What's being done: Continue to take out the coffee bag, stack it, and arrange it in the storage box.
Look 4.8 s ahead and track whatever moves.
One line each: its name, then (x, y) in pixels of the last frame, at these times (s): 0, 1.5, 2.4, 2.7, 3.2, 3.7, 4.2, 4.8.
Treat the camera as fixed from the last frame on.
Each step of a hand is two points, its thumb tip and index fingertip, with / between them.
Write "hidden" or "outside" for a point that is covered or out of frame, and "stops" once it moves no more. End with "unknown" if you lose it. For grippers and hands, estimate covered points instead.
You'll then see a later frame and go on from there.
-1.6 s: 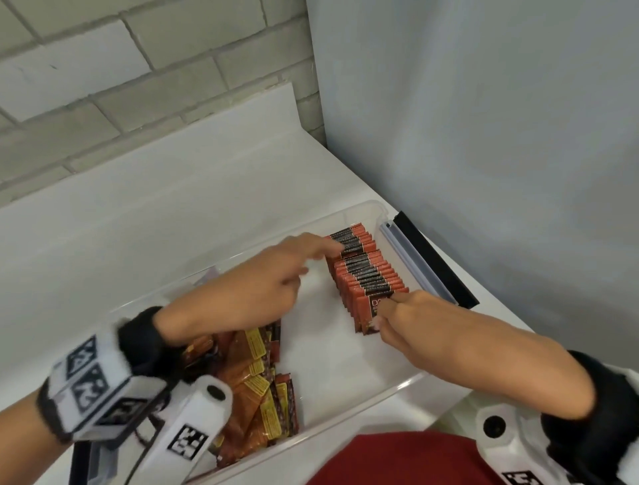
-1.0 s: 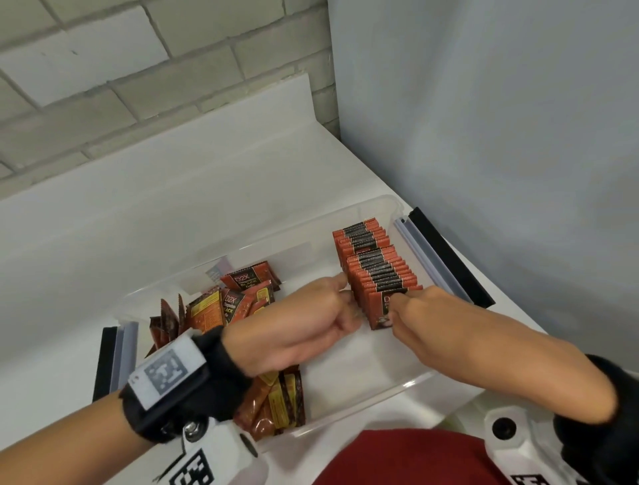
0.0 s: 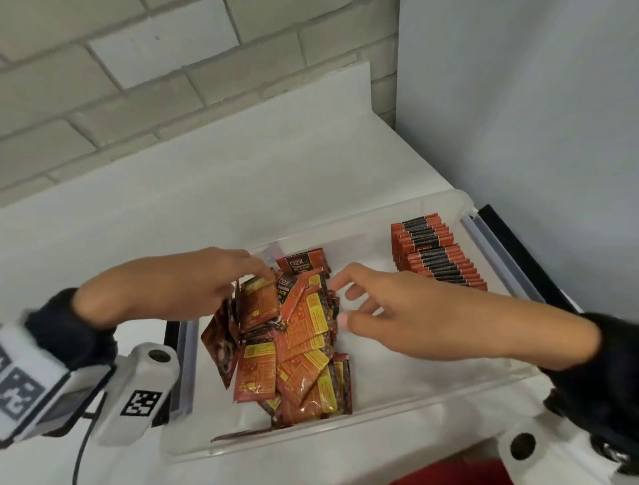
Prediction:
bunch of orange coffee bags: (260, 302) (242, 309) (377, 239) (440, 169) (419, 184) (408, 181) (398, 171) (414, 168)
left hand: (232, 284)/(285, 283) (247, 305)/(251, 301) (369, 190)/(383, 159) (438, 158)/(390, 116) (424, 188)/(437, 163) (399, 159)/(412, 152) (382, 152)/(397, 135) (392, 160)/(394, 141)
right hand: (331, 313)/(320, 285) (233, 335)/(235, 301) (361, 227)/(349, 203) (447, 148)/(418, 136) (419, 199)/(477, 99) (420, 201)/(473, 192) (419, 201)/(412, 199) (450, 185)/(463, 167)

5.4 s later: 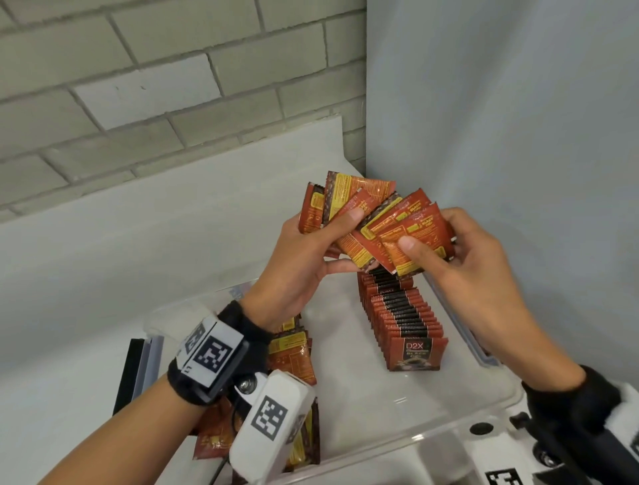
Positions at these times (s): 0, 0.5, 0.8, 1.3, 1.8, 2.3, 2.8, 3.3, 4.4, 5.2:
bunch of orange coffee bags: (374, 224) (376, 231) (379, 216) (394, 221) (405, 225) (415, 244) (401, 261) (413, 277) (422, 284) (451, 268)
left hand: (360, 214)/(361, 207) (347, 204)/(359, 204) (351, 214)/(358, 203) (365, 216)/(377, 207) (383, 239)/(397, 234) (431, 318)/(403, 152) (422, 310)/(415, 213) (435, 318)/(445, 239) (438, 344)/(437, 214) (393, 256)/(393, 226)
right hand: (398, 236)/(407, 223) (388, 246)/(403, 224) (412, 229)/(408, 214) (404, 226)/(399, 210) (405, 228)/(385, 216) (389, 240)/(396, 224) (385, 266)/(387, 250) (398, 259)/(397, 232) (385, 307)/(387, 285) (457, 238)/(402, 242)

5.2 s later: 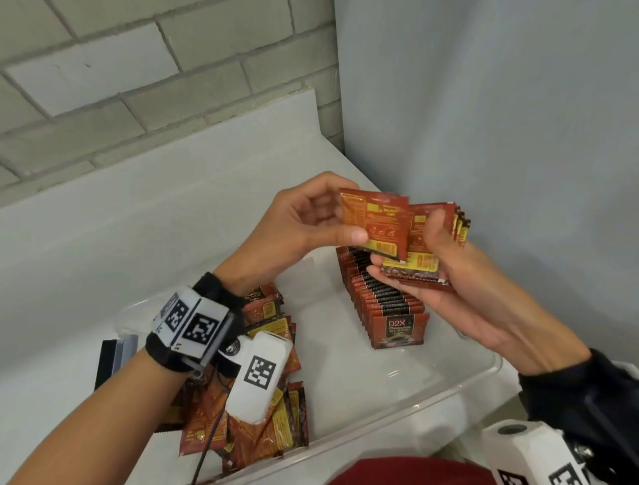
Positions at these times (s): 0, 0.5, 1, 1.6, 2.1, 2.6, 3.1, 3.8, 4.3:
bunch of orange coffee bags: (427, 243) (438, 236) (457, 225) (472, 223) (467, 226) (461, 226) (442, 229) (427, 247) (442, 245)
red D2X coffee bag: (374, 223) (376, 245) (380, 236) (388, 330) (404, 332) (413, 338) (407, 362) stops
red D2X coffee bag: hidden hidden hidden hidden hidden hidden hidden (384, 230) (381, 244)
left hand: (367, 235)/(366, 203) (357, 208)/(379, 201) (367, 227)/(377, 209) (380, 337)/(404, 330) (398, 328)/(395, 325) (415, 361)/(426, 343) (368, 234)/(375, 247) (367, 232)/(374, 216) (347, 193)/(367, 183)
right hand: (430, 212)/(377, 219) (402, 238)/(379, 218) (410, 232)/(403, 193) (458, 195)/(443, 198) (468, 191)/(436, 197) (477, 191)/(430, 195) (428, 233)/(409, 192) (457, 210)/(382, 211) (404, 242)/(390, 205)

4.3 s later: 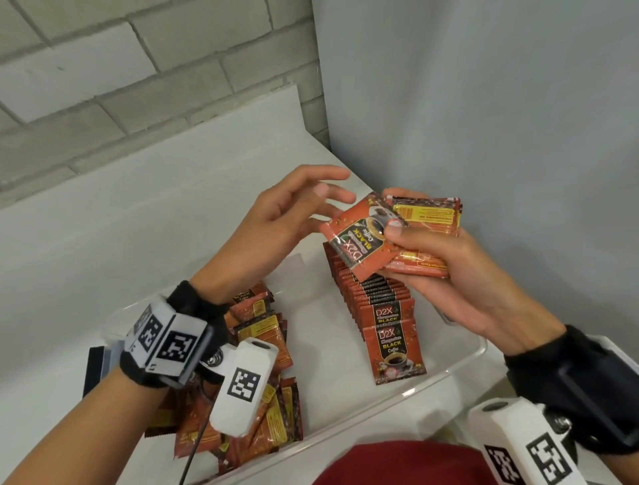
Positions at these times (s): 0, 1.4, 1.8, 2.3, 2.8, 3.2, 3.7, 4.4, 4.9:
bunch of orange coffee bags: (424, 234) (436, 223) (434, 223) (434, 223) (427, 224) (419, 224) (405, 240) (421, 233) (431, 227)
red D2X coffee bag: (363, 236) (406, 318) (403, 318) (402, 323) (397, 331) (392, 327) (392, 327) (392, 327) hidden
red D2X coffee bag: hidden hidden hidden hidden hidden hidden (374, 196) (363, 233) (391, 323)
left hand: (328, 186)/(348, 176) (398, 338)/(402, 358) (366, 318)/(402, 328) (363, 307)/(397, 321) (383, 354)/(421, 329) (361, 202)/(350, 192) (349, 214)/(355, 192) (337, 225)/(352, 213) (377, 313)/(403, 310)
right hand: (386, 233)/(372, 197) (427, 189)/(411, 189) (425, 189)/(405, 189) (428, 186)/(408, 188) (437, 183)/(404, 189) (401, 222)/(380, 190) (439, 184)/(367, 203) (384, 228)/(376, 190) (416, 195)/(404, 183)

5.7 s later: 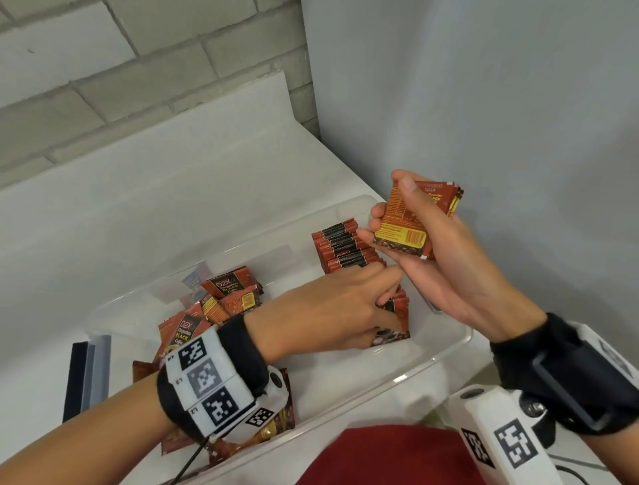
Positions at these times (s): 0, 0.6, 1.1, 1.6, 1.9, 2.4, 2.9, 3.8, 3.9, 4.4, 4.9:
bunch of orange coffee bags: (416, 217) (416, 214) (394, 219) (403, 226) (409, 226) (417, 221) (428, 216) (424, 218) (423, 216) (410, 220) (415, 230)
red D2X coffee bag: (391, 320) (389, 328) (382, 333) (382, 333) (382, 333) (382, 333) hidden hidden hidden hidden hidden
red D2X coffee bag: hidden hidden hidden (355, 209) (345, 243) (347, 220) (373, 326) (397, 320) (396, 319) (389, 340) (381, 343)
left hand: (379, 330)/(400, 324) (396, 349)/(414, 328) (336, 188)/(338, 181) (339, 215)/(345, 197) (343, 225)/(351, 214) (348, 238)/(346, 173) (366, 338)/(397, 320) (387, 332)/(392, 329) (394, 342)/(394, 330) (402, 359)/(413, 334) (335, 199)/(338, 202)
right hand: (405, 184)/(386, 176) (421, 172)/(396, 178) (375, 223)/(359, 190) (422, 169)/(354, 192) (374, 229)/(358, 190) (368, 222)/(374, 179) (417, 176)/(400, 170) (411, 177)/(392, 173) (423, 171)/(398, 168) (410, 179)/(390, 174) (398, 232)/(385, 173)

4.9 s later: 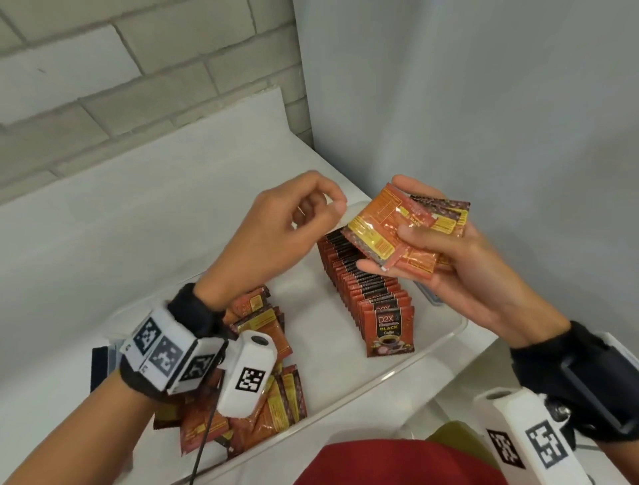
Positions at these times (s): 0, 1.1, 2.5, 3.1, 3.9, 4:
bunch of orange coffee bags: (414, 230) (423, 236) (431, 234) (424, 238) (435, 228) (435, 230)
red D2X coffee bag: hidden (359, 239) (396, 323) (402, 331) (392, 333) (392, 333)
left hand: (342, 205)/(344, 207) (324, 191)/(342, 180) (412, 335)/(416, 302) (407, 345)/(411, 327) (359, 241)/(348, 235) (356, 242)/(347, 224)
right hand: (399, 232)/(385, 181) (381, 238)/(374, 196) (421, 200)/(407, 186) (424, 203)/(417, 189) (394, 225)/(381, 201) (390, 227)/(378, 205)

